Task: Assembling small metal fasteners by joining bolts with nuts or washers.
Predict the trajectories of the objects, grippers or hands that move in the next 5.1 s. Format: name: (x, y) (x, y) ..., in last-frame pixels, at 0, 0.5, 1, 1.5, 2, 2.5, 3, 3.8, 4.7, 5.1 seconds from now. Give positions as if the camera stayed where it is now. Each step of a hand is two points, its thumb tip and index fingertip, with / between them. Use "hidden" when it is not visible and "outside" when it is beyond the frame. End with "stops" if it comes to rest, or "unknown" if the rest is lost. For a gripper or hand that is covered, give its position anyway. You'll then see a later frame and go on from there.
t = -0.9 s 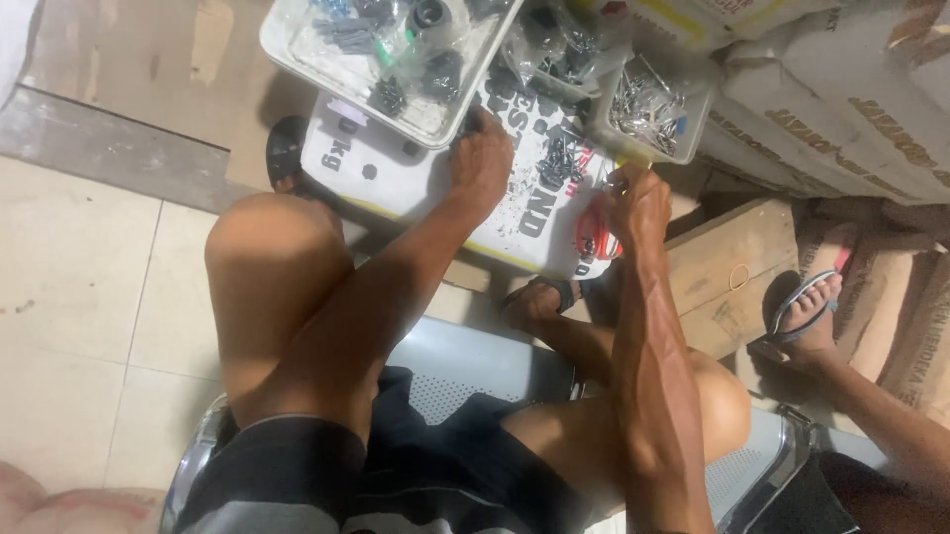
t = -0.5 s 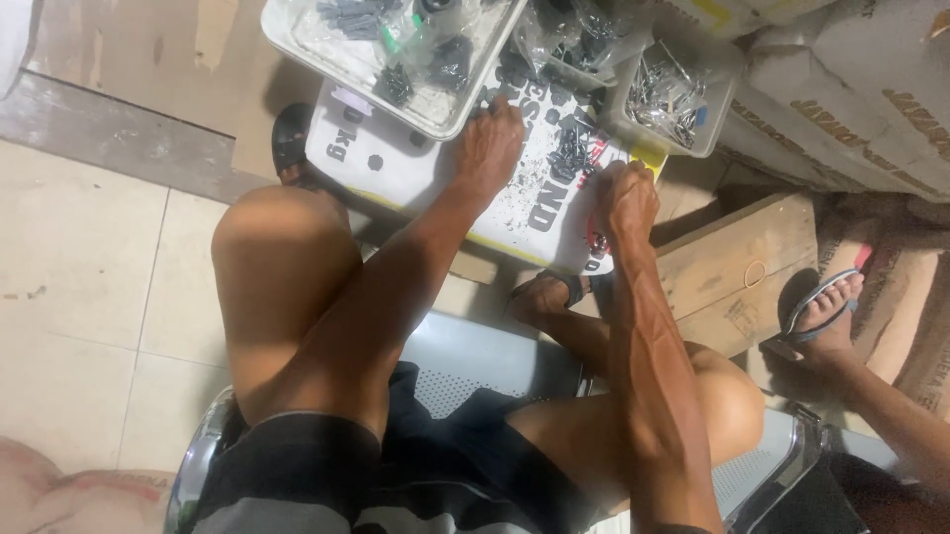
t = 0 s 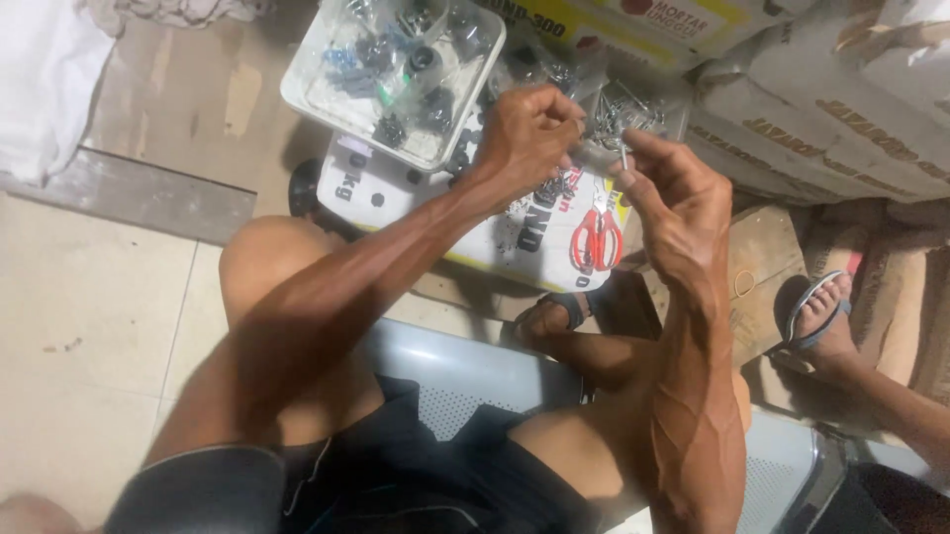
small silver bolt: (623, 157) (589, 154) (603, 129) (603, 132) (580, 149) hidden hidden (622, 132) (591, 146) (599, 175)
left hand: (581, 125)/(581, 125) (563, 109)/(567, 114) (576, 110)/(580, 115) (581, 115)/(587, 124) (566, 170)/(572, 180) (579, 152)/(578, 148) (564, 142)/(570, 152) (583, 129)/(592, 145) (571, 124)/(576, 135) (538, 95)/(549, 88)
right hand: (619, 170)/(629, 136) (590, 167)/(591, 141) (614, 137)/(609, 126) (612, 135)/(610, 129) (581, 165)/(581, 160) (576, 194)/(581, 184) (579, 193)/(578, 203) (625, 134)/(629, 126) (583, 151)/(585, 141) (590, 175)/(596, 169)

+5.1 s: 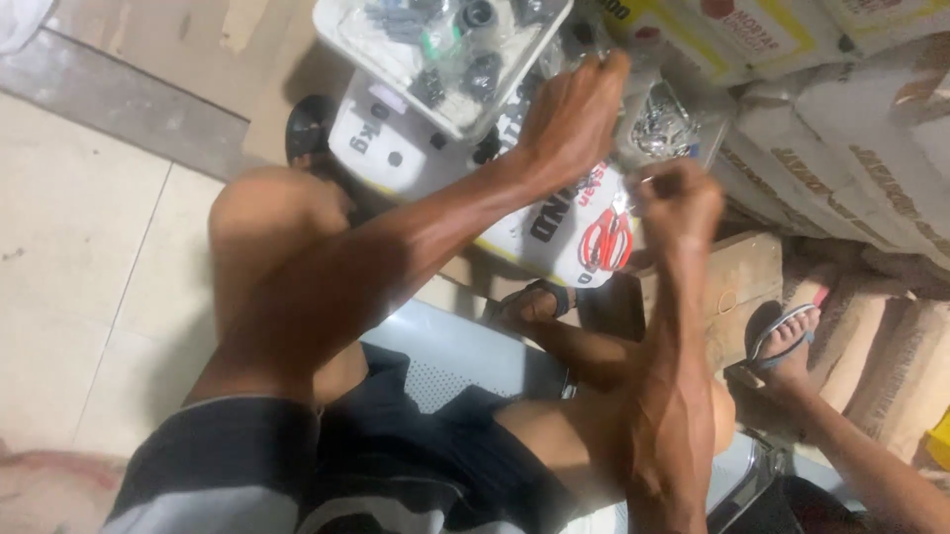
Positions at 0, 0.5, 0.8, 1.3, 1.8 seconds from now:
small silver bolt: hidden hidden hidden (600, 181) (656, 144)
left hand: (606, 83)/(619, 77) (582, 141)/(585, 153) (605, 135)/(611, 128) (551, 159)/(548, 152) (652, 131)/(648, 134)
right hand: (634, 178)/(643, 174) (605, 183)/(602, 184) (590, 186)/(600, 174) (606, 179)/(598, 177) (663, 153)/(669, 141)

